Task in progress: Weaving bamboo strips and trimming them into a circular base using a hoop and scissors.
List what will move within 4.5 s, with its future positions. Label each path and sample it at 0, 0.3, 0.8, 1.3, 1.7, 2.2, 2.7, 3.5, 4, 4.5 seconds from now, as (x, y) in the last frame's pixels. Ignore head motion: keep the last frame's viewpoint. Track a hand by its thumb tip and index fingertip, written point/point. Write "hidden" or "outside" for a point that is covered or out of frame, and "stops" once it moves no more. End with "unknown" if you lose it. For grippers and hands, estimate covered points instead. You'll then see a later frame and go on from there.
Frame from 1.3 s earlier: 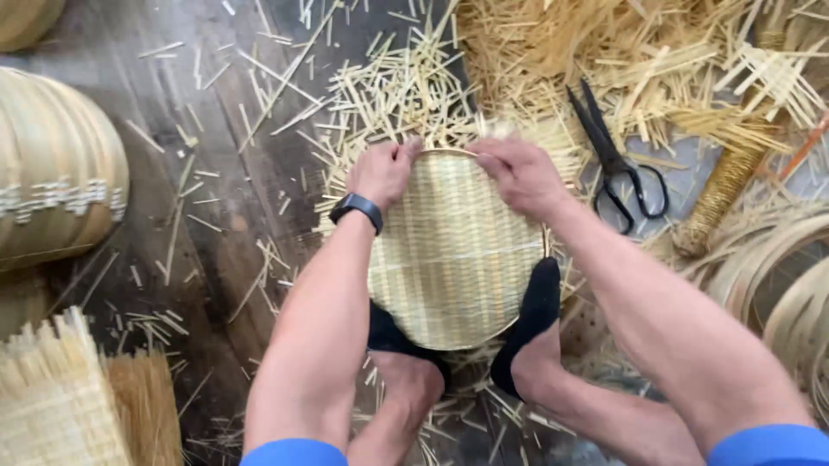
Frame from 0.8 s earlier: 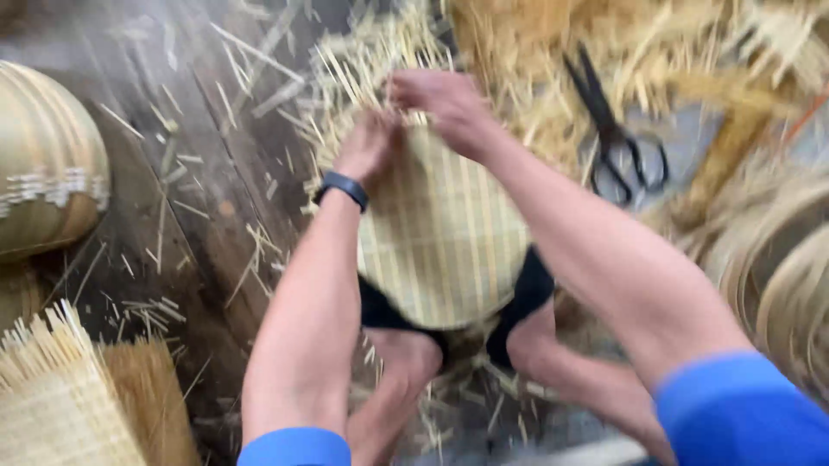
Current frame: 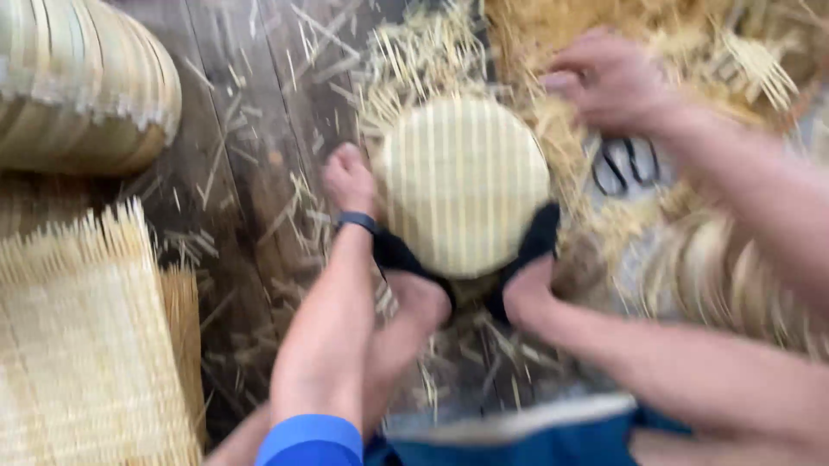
woven bamboo mat with hoop: (462, 185) (462, 185) (472, 192) (468, 208) (465, 206) (447, 204) (454, 212) (465, 209) (472, 186) (477, 175)
round dark wooden mold: hidden hidden hidden (469, 203) (466, 205) (449, 210) (458, 210) (467, 210) (478, 181) (481, 171)
large black scissors: (619, 145) (619, 145) (619, 145) (619, 145) (619, 145) (622, 178) (603, 231) (649, 198) (611, 251) (609, 180)
left hand: (348, 152)/(350, 153) (362, 183)/(361, 194) (358, 187)/(377, 186) (393, 211)/(374, 194) (477, 256)/(483, 160) (484, 234)/(435, 158) (499, 204)/(418, 176) (507, 204)/(419, 186) (488, 189)/(429, 208) (523, 156)/(442, 144)
right hand: (547, 88)/(548, 78) (627, 192)/(631, 180) (562, 191)/(558, 197) (585, 186)/(560, 191) (609, 190)/(639, 169) (611, 220)/(625, 207) (591, 263)/(622, 254) (607, 239)/(625, 252) (595, 287)/(620, 286) (605, 211)/(630, 209)

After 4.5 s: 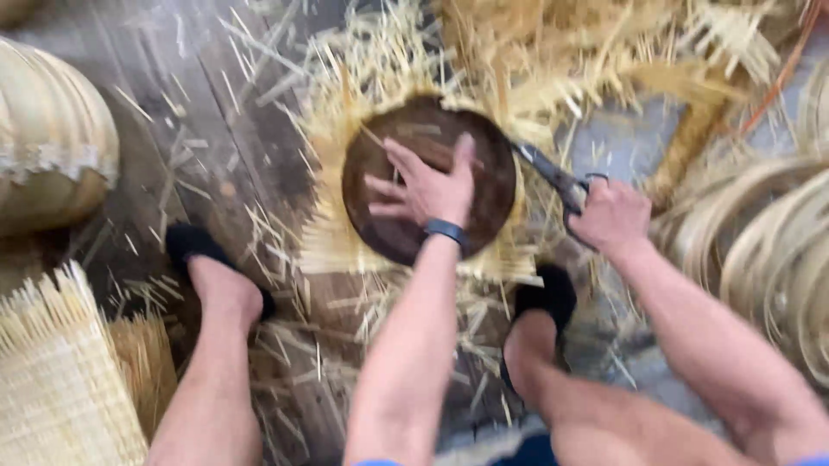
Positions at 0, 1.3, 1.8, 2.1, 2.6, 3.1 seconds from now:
woven bamboo mat with hoop: (425, 186) (427, 231) (421, 242) (415, 238) (418, 248) (416, 232)
round dark wooden mold: (429, 181) (432, 231) (425, 244) (419, 239) (422, 250) (420, 232)
large black scissors: (562, 184) (521, 189) (500, 183) (514, 169) (509, 185) (510, 174)
left hand: (472, 162)/(384, 156) (482, 235)/(411, 186) (471, 262)/(422, 194) (461, 277)/(437, 202) (443, 278)/(450, 216) (475, 241)/(379, 243)
right hand: (568, 206)/(595, 202) (540, 206)/(572, 181) (531, 177)/(541, 167) (540, 174)/(548, 164) (519, 182)/(527, 154) (536, 184)/(544, 161)

